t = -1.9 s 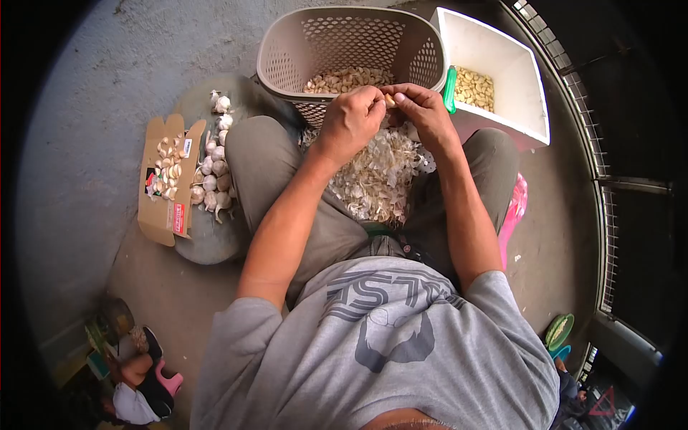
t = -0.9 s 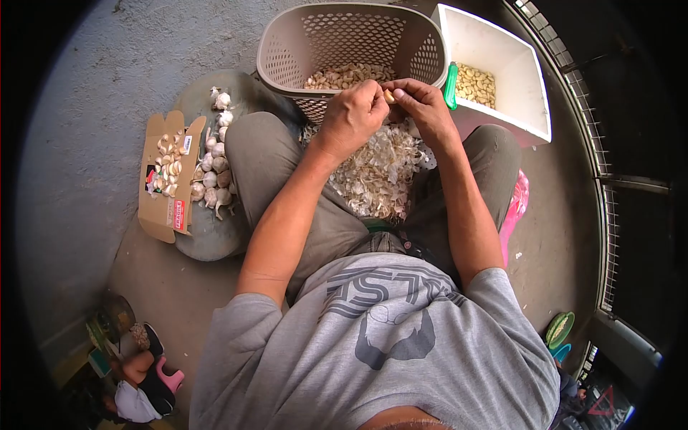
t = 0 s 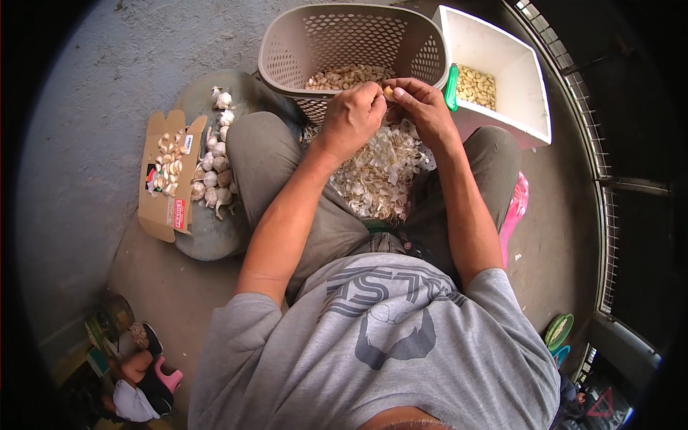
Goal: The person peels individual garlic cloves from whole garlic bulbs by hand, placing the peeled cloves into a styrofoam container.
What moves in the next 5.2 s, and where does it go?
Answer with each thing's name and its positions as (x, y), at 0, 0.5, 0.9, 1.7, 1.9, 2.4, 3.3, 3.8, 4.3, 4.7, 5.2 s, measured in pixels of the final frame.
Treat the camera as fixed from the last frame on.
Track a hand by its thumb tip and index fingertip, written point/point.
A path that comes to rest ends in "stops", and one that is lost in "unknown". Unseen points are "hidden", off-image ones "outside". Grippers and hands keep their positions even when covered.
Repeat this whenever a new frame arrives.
left hand: (382, 98)/(377, 96) (384, 105)/(379, 103) (384, 106)/(382, 104) (429, 127)/(410, 86) (416, 174)/(408, 113) (452, 191)/(467, 147) (405, 203)/(402, 187) (396, 206)/(393, 193) (397, 204)/(394, 192) (406, 202)/(404, 188) (404, 207)/(401, 196)
right hand: (396, 89)/(386, 85) (402, 86)/(397, 86) (396, 92)/(392, 91) (430, 71)/(384, 67) (482, 122)/(478, 28) (532, 165)/(471, 141) (498, 201)/(502, 196) (486, 202)/(490, 199) (472, 201)/(474, 199) (471, 205)/(472, 204) (463, 201)/(469, 199)

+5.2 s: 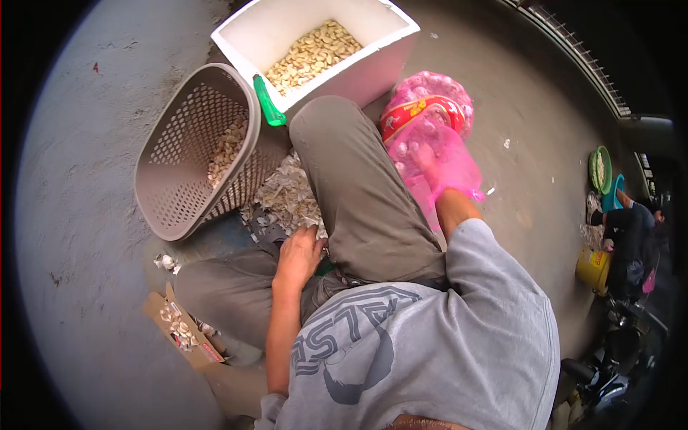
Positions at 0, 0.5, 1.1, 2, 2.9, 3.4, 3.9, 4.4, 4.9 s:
pink mesh bag of garlic: (429, 134) (412, 268) stops
white garlic bulb: hidden hidden (228, 241) (219, 234) (236, 253) (249, 252) (256, 246) stops
white garlic bulb: hidden hidden (243, 261) (237, 257) (253, 269) (264, 269) stops
left hand: (323, 240)/(315, 231) (309, 238)/(298, 223) (203, 253)/(226, 232) (204, 240)/(219, 231) (215, 250)/(238, 245) (228, 248)/(251, 243) (235, 239)/(257, 236) (236, 243)/(258, 238) (233, 245)/(257, 240)
right hand: (405, 148)/(411, 140) (450, 238)/(446, 233) (235, 256)/(220, 235) (221, 242)/(224, 222) (464, 259)/(467, 264) (414, 258)/(419, 263) (410, 259)/(415, 265) (412, 261)/(417, 268) (412, 265)/(418, 273)

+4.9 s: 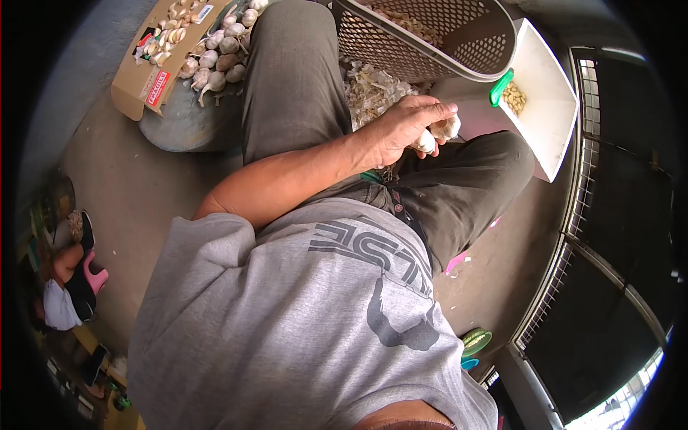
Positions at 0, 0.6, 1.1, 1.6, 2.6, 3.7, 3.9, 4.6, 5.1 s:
white garlic bulb: (446, 127) (447, 117) (470, 28) (473, 30) (466, 35) (456, 28) (455, 30) (485, 54) (470, 42)
white garlic bulb: (424, 141) (427, 133) (444, 45) (451, 49) hidden hidden (434, 32) (448, 56) (443, 56)
left hand: (453, 105)/(452, 126) (451, 97)/(459, 115) outside/(473, 18) (480, 11)/(479, 26) (465, 29)/(466, 32) (455, 12)/(449, 23) (452, 6)/(453, 17) (482, 67)/(477, 65) (470, 30)/(468, 41)
right hand: (370, 243)/(365, 252) (515, 239)/(500, 251) (484, 22)/(475, 15) (474, 38)/(487, 22) (473, 31)/(472, 33) (470, 29)/(468, 35) (471, 27)/(464, 29) (497, 45)/(484, 46) (480, 36)/(472, 36)

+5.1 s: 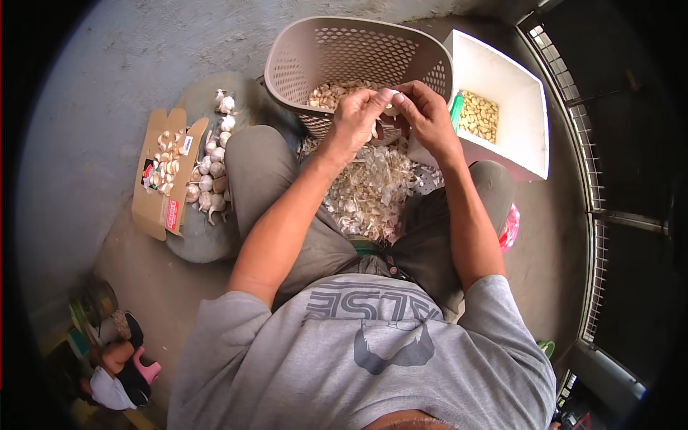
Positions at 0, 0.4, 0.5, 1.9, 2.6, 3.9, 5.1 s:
white garlic bulb: (390, 104) (380, 114) (376, 111) (372, 101) (376, 105) (405, 129) (378, 118)
white garlic bulb: (374, 130) hidden hidden hidden hidden (392, 148) (361, 127)
left hand: (384, 94)/(390, 103) (371, 95)/(379, 109) (364, 91)/(374, 103) (361, 78)/(375, 99) (367, 79)/(378, 99) (407, 115)/(413, 131) (396, 93)/(393, 118)
right hand: (394, 94)/(392, 96) (384, 106)/(382, 104) (382, 105)/(379, 103) (382, 101)/(382, 100) (393, 93)/(378, 100) (397, 135)/(416, 131) (386, 111)/(396, 109)

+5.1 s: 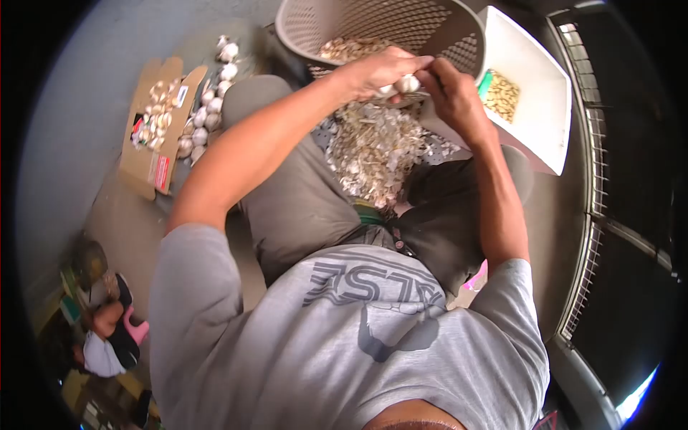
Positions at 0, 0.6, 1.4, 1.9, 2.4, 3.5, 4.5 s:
white garlic bulb: (407, 82) (415, 55) (420, 74) (415, 56) (419, 59) (427, 58) (435, 51)
white garlic bulb: (386, 88) (389, 71) (400, 88) (394, 73) (397, 74) (417, 76) (424, 74)
left hand: (433, 58)/(423, 84) (426, 25)/(427, 55) (434, 41)/(438, 71) (421, 25)/(421, 44) (428, 28)/(428, 50) (437, 48)/(429, 63) (436, 48)/(425, 58)
right hand: (418, 75)/(429, 75) (454, 45)/(447, 40) (437, 57)/(436, 62) (443, 56)/(439, 54) (440, 48)/(435, 40) (437, 48)/(432, 47) (453, 38)/(444, 46)

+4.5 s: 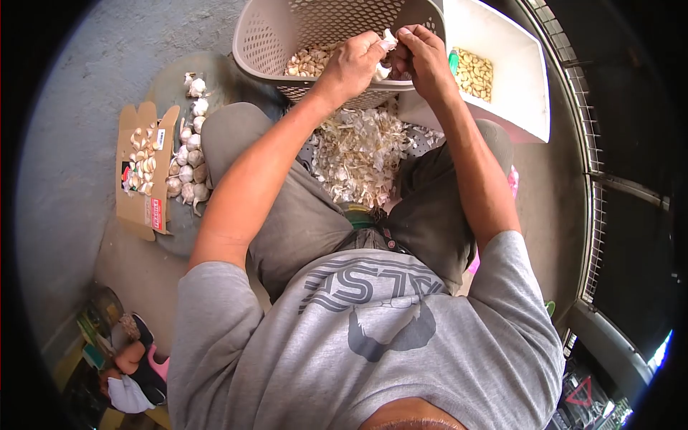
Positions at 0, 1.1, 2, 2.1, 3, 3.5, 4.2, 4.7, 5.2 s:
white garlic bulb: (387, 45) (365, 53) (375, 42) (374, 41) (373, 48) (371, 50) (357, 51) (365, 42) (371, 44)
white garlic bulb: (382, 71) (352, 78) hidden hidden (356, 75) (354, 75) (354, 74) (355, 73) (358, 80)
left hand: (387, 43)/(379, 54) (363, 21)/(379, 41) (374, 30)/(367, 46) (368, 27)/(370, 44) (376, 29)/(376, 43) (369, 23)/(375, 45) (347, 34)/(355, 42) (348, 14)/(367, 37) (359, 17)/(376, 47)
right hand: (402, 28)/(396, 38) (360, 54)/(362, 49) (379, 32)/(380, 44) (380, 30)/(373, 46) (379, 39)/(380, 39) (408, 21)/(411, 16) (356, 36)/(367, 43) (357, 43)/(367, 43) (367, 44)/(382, 45)

